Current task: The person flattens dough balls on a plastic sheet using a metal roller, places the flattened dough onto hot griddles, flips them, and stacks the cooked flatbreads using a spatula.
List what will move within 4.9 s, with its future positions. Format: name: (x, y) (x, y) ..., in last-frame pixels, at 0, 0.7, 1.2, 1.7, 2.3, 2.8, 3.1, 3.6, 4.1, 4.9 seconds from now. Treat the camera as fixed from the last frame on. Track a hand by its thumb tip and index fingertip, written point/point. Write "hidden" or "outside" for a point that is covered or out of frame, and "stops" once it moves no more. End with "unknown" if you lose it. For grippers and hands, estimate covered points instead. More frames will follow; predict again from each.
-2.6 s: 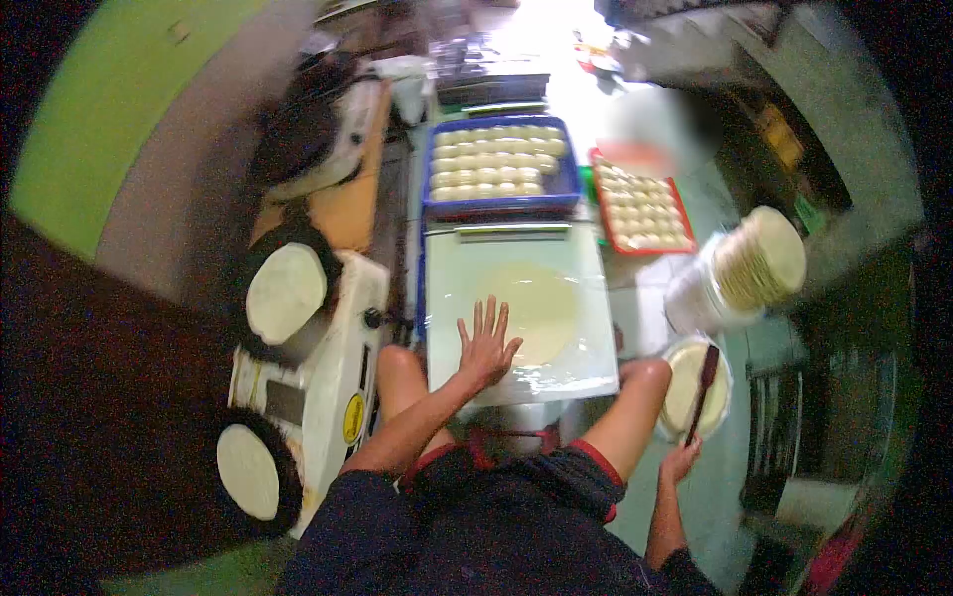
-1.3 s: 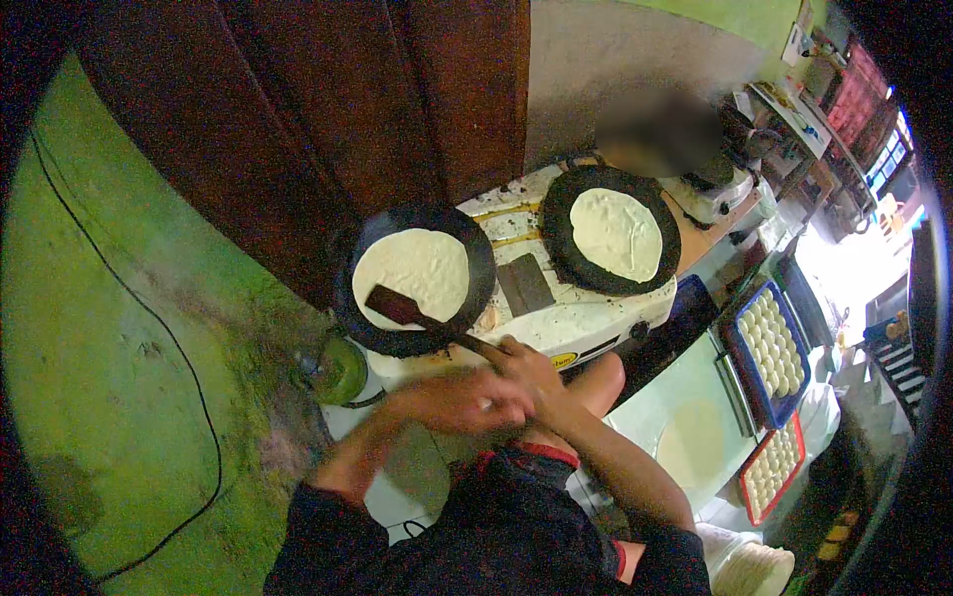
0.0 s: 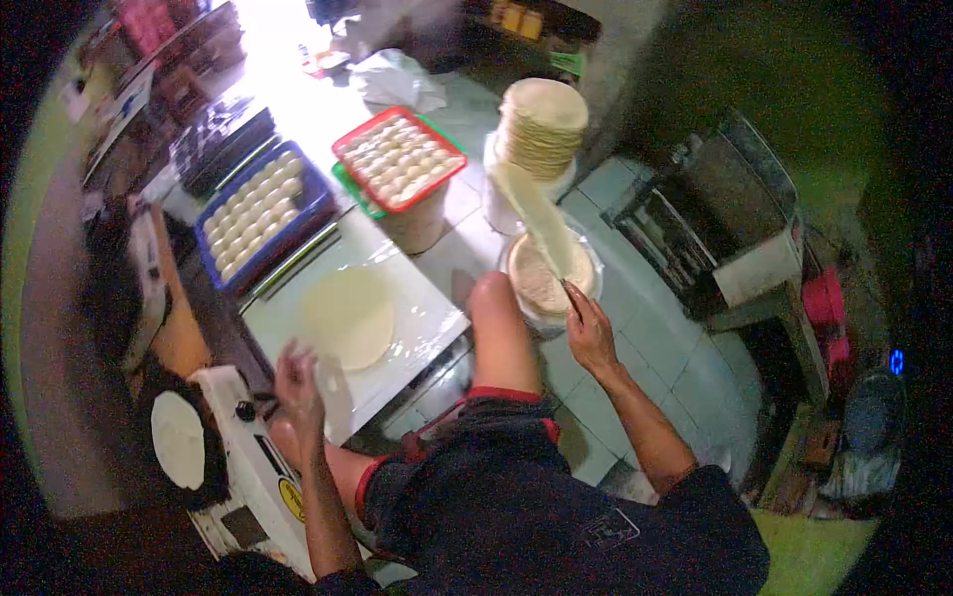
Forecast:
long dark spatula: (563, 280) (579, 308) (548, 281) (537, 257) stops
clear plastic sheet: (354, 325) (354, 325) (354, 325) (356, 314) (288, 248) (267, 233) stops
round flatbread: (533, 216) (556, 265) (547, 267) stops
thin round dough sheet: (348, 317) (348, 317) (348, 317) (348, 317) (348, 317) (354, 321) (364, 329) (290, 512) outside (277, 594)
left hand: (307, 358)/(294, 339) (388, 351)/(382, 336) (382, 378)/(376, 359) (331, 357)/(326, 349) (255, 248)/(244, 234) (313, 322)/(306, 316) (329, 331)/(337, 339) (271, 533)/(278, 527) outside outside
right hand: (572, 313)/(568, 285) (587, 326)/(593, 317) (572, 327)/(572, 331) (571, 299)/(581, 291) (314, 281)/(316, 281) (330, 297)/(322, 295) (345, 302)/(328, 307) (256, 495)/(233, 502) (261, 573)/(265, 579) outside/(280, 590)

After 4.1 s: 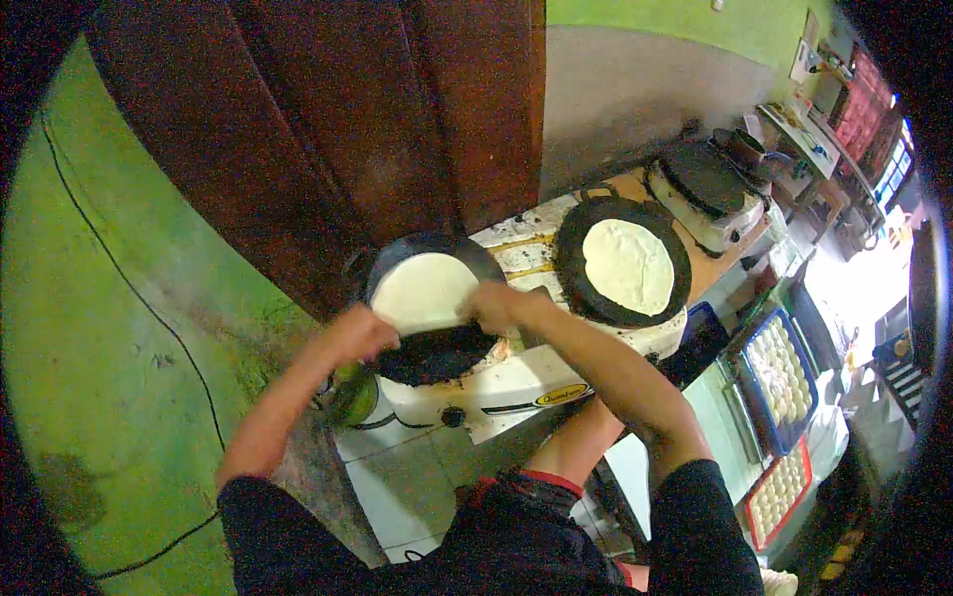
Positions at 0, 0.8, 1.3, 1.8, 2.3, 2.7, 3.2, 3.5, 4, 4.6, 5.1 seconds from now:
metal roller: (740, 410) (740, 410) (740, 410) (740, 410) (740, 410) (740, 410) (740, 410) (740, 410) (740, 410) (713, 448) (688, 464)
clear plastic sheet: (767, 387) (767, 387) (767, 387) (763, 400) (722, 453) (723, 450) (773, 439) (756, 456) (690, 473) stops
piece of pale dough: (792, 413) (792, 413) (792, 413) (792, 413) (789, 410) (765, 450) (701, 463) stops
left hand: (391, 341)/(391, 341) (424, 338)/(410, 306) (533, 292)/(525, 257) (734, 361)/(714, 354) (691, 429)/(713, 396) (717, 417)/(721, 415) (779, 428)/(781, 424) (755, 447)/(755, 444) (636, 494)/(643, 495) (629, 494)/(633, 492) (626, 493)/(631, 492)
right hand: (483, 320)/(468, 315) (456, 366)/(465, 343) (597, 413)/(593, 394) (800, 460)/(796, 458) (783, 404)/(788, 409) (760, 453)/(766, 441) (687, 446)/(716, 436) (679, 470)/(704, 457) (743, 444)/(758, 426) (710, 451)/(730, 433) (684, 465)/(706, 448)

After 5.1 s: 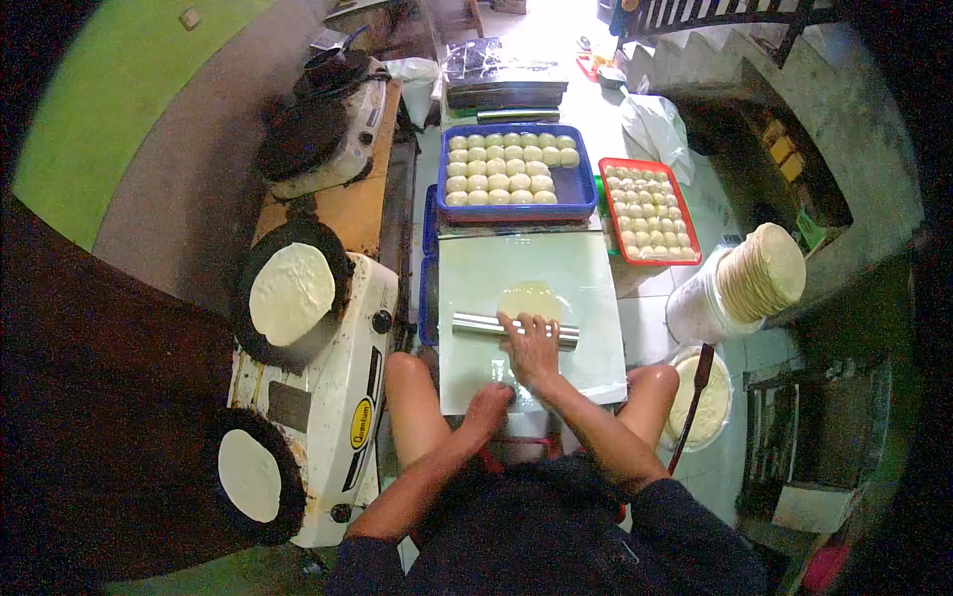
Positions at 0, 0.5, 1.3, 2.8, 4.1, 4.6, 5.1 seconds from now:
long dark spatula: (692, 405) (692, 405) (692, 405) (695, 401) (347, 286) (331, 316) (324, 298)
metal roller: (515, 329) (536, 313) (527, 305) (530, 241) stops
left hand: (502, 407)/(505, 401) (504, 409)/(508, 401) (499, 410)/(504, 402) (558, 322)/(547, 288) (385, 422)/(367, 400) (396, 405)/(381, 382) (414, 411)/(403, 388)
right hand: (508, 339)/(503, 309) (514, 325)/(510, 297) (515, 294)/(525, 252) (687, 375)/(716, 351) (350, 288)/(334, 284) (372, 328)/(355, 319) (327, 315)/(312, 302)

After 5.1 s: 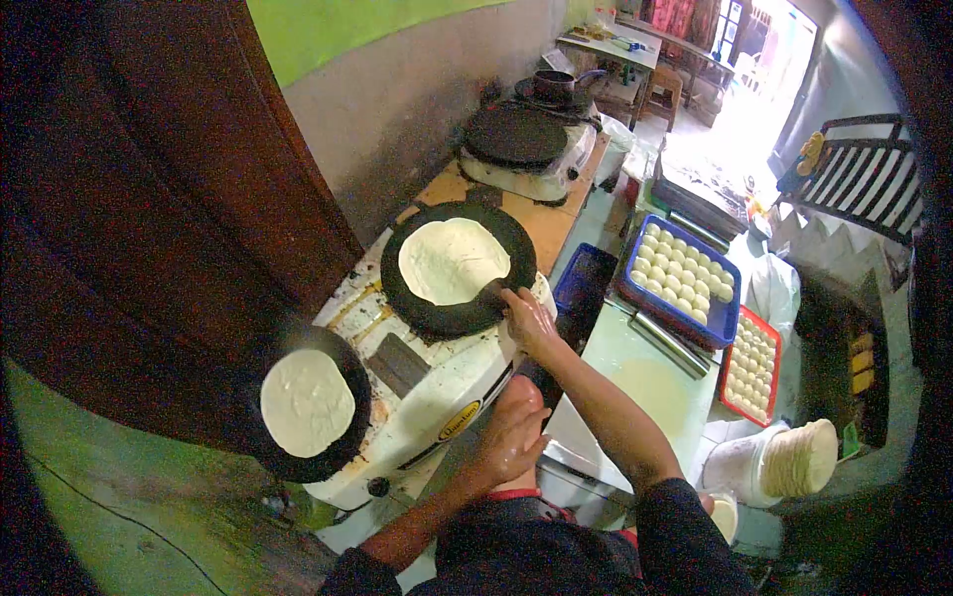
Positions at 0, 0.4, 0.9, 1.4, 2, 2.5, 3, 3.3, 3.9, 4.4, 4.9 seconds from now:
long dark spatula: (499, 294) (696, 424) (716, 579) (697, 576) (707, 535) (702, 543) stops
clear plastic sheet: (637, 399) (637, 399) (637, 399) (637, 399) (637, 399) (644, 398) (695, 303) (680, 293) stops
round flatbread: (453, 261) (664, 345) (739, 534) (711, 537) stops
piece of pale dough: (646, 396) (646, 396) (646, 396) (646, 396) (646, 396) (646, 396) (646, 396) (642, 414) (643, 423) (612, 412) (449, 210)
left hand: (546, 439)/(546, 414) (639, 467)/(646, 449) (731, 529)/(719, 534) (689, 539)/(689, 522) (684, 504)/(700, 488) (640, 388)/(645, 373) (714, 318)/(725, 300) (627, 372)/(630, 355) (630, 382)/(623, 390) (596, 395)/(594, 407) (437, 234)/(432, 229)
right hand: (507, 312)/(499, 293) (691, 465)/(698, 447) outside (685, 595)/(690, 593) (680, 568)/(673, 571) (720, 503)/(719, 500) (656, 360)/(655, 362) (652, 367)/(651, 362) (679, 404)/(660, 379) (645, 388)/(610, 362) (507, 219)/(486, 209)

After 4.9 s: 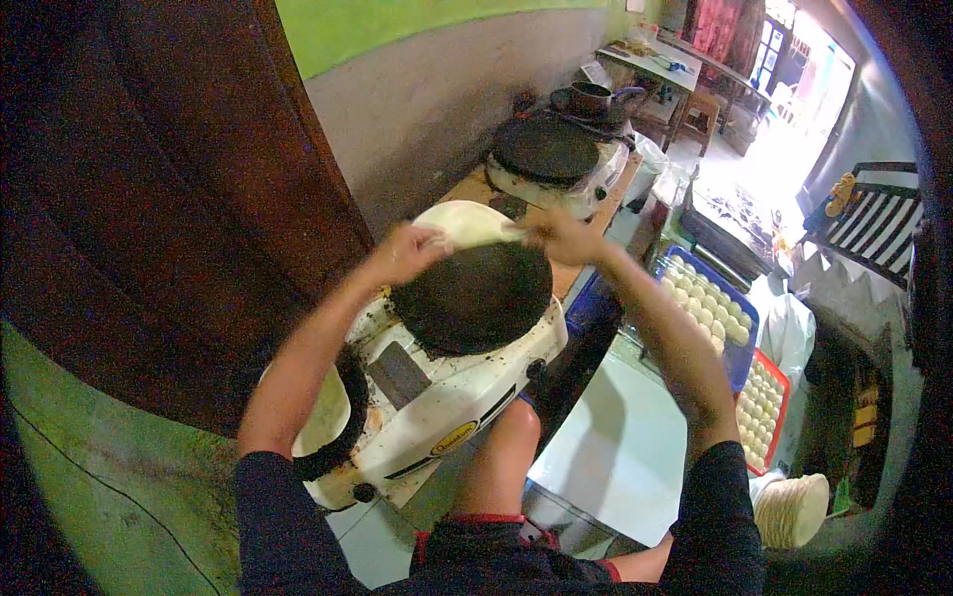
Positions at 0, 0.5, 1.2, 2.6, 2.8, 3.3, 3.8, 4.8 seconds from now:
metal roller: (679, 380) (679, 380) (679, 380) (679, 380) (679, 380) (679, 380) (679, 380) (649, 431)
clear plastic sheet: (700, 316) (700, 316) (700, 316) (642, 417) (656, 410) (706, 401) (643, 451) (636, 450)
piece of pale dough: (466, 226) (473, 280) stops
piece of pale dough: (740, 335) (740, 335) (740, 335) (742, 337) (687, 420) (634, 444) stops
left hand: (450, 251)/(446, 244) (472, 262)/(460, 243) (442, 315)/(438, 304) (627, 362)/(622, 355) (643, 348)/(639, 343) (699, 397)/(696, 390) (594, 492)/(601, 488) (577, 506)/(588, 506)
right hand: (526, 243)/(504, 230) (476, 267)/(477, 246) (511, 353)/(502, 347) (742, 339)/(750, 333) (698, 423)/(703, 410) (617, 435)/(652, 410) (724, 424)/(731, 406) (633, 436)/(649, 412)

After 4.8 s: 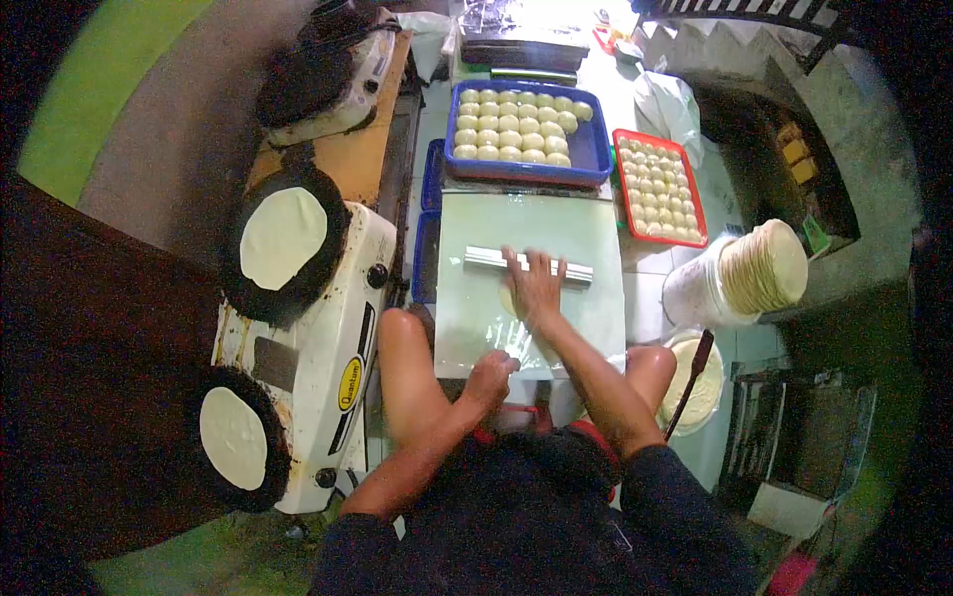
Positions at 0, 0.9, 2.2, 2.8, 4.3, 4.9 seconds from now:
long dark spatula: (689, 384) (689, 384) (689, 384) (689, 384) (216, 480) (206, 493)
metal roller: (529, 265) (542, 277) (540, 284) (533, 222) (442, 262) (442, 262)
left hand: (504, 377)/(515, 372) (501, 378)/(510, 370) (489, 373)/(497, 366) (519, 348)/(520, 331) (372, 443)/(353, 425) (354, 462)/(350, 442)
right hand: (510, 280)/(507, 248) (524, 278)/(526, 248) (521, 307)/(512, 287) (521, 233)/(521, 204) (334, 406)/(308, 403) (290, 426)/(271, 430)

